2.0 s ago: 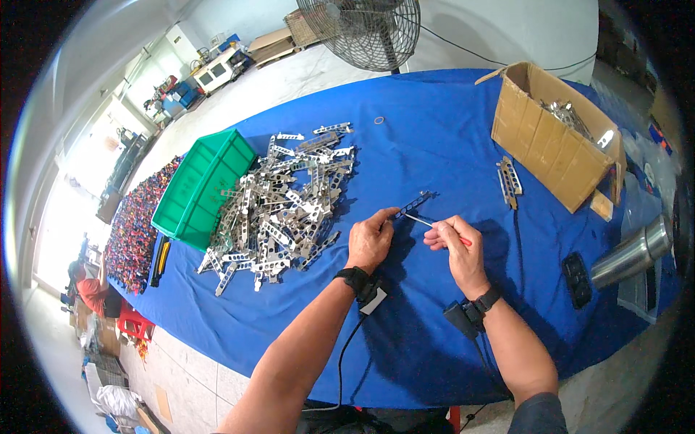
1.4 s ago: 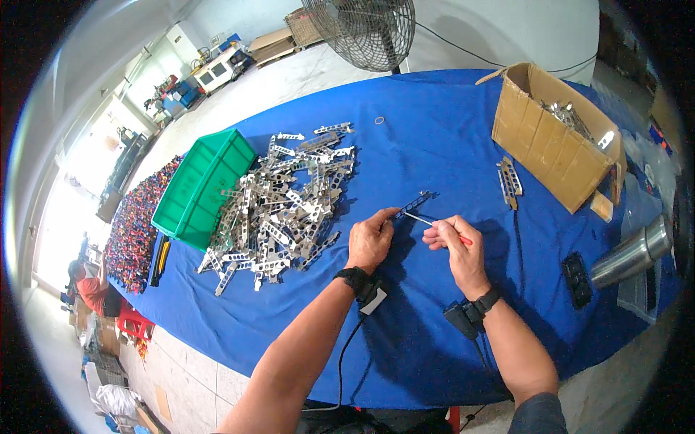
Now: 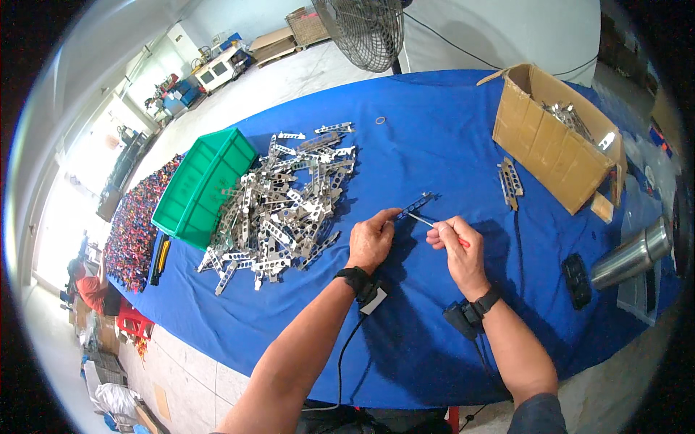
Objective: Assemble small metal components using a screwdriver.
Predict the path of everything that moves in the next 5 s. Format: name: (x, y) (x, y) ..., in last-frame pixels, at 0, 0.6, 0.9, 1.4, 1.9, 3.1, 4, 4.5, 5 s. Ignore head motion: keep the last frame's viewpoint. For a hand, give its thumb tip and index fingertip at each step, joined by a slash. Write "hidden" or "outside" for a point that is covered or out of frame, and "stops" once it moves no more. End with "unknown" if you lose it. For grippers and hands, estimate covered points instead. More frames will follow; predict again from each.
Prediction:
thin red-handled metal tool: (438, 228) (437, 228) (436, 227) (438, 227) (440, 228) (432, 233) (434, 233) (502, 208) (525, 196)
perforated metal bracket: (412, 207) (411, 207) (411, 207) (412, 207) (411, 207) (412, 208) (413, 207) (448, 207) (502, 191)
left hand: (390, 223)/(397, 211) (390, 223)/(396, 210) (389, 222)/(396, 210) (389, 223)/(396, 210) (390, 222)/(397, 211) (391, 224)/(397, 210) (391, 224)/(395, 210) (405, 228)/(399, 219) (405, 229)/(400, 218)
right hand: (443, 221)/(435, 231) (444, 220)/(435, 230) (444, 221)/(435, 231) (444, 221)/(435, 231) (447, 221)/(438, 231) (436, 226)/(428, 236) (436, 225)/(429, 236) (515, 184)/(503, 207) (533, 181)/(523, 197)

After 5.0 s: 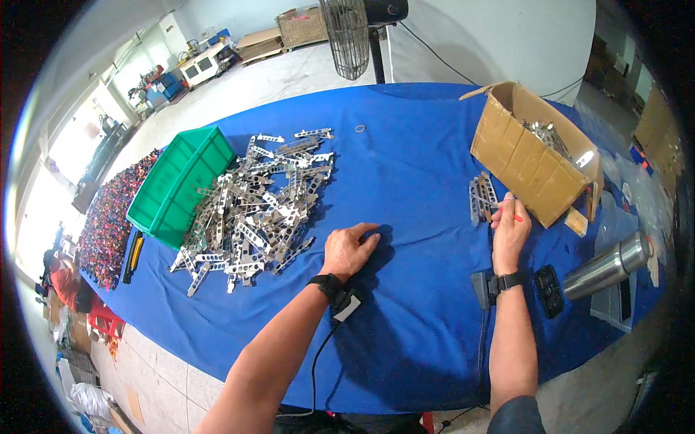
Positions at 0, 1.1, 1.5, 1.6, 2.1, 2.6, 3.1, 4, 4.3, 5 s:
thin red-handled metal tool: (497, 208) (443, 223) (437, 223) (440, 224) (438, 224) (436, 223) (438, 224) (435, 224) (433, 221) (428, 225)
perforated metal bracket: hidden (312, 193) (342, 223) (347, 229) (372, 224) (346, 208) (375, 229) (378, 212) (379, 215) (384, 211)
left hand: (377, 237)/(372, 226) (310, 209)/(307, 194) (323, 231)/(329, 223) (330, 230)/(335, 224) (357, 230)/(354, 227) (340, 206)/(336, 198) (365, 236)/(369, 207) (355, 221)/(361, 210) (357, 223)/(365, 214) (359, 219)/(367, 210)
right hand: (506, 194)/(495, 209) (460, 206)/(448, 223) (457, 206)/(444, 224) (456, 206)/(444, 224) (453, 205)/(441, 224) (453, 205)/(441, 224) (452, 205)/(440, 224) (451, 206)/(439, 223) (448, 210)/(434, 221) (439, 218)/(427, 223)

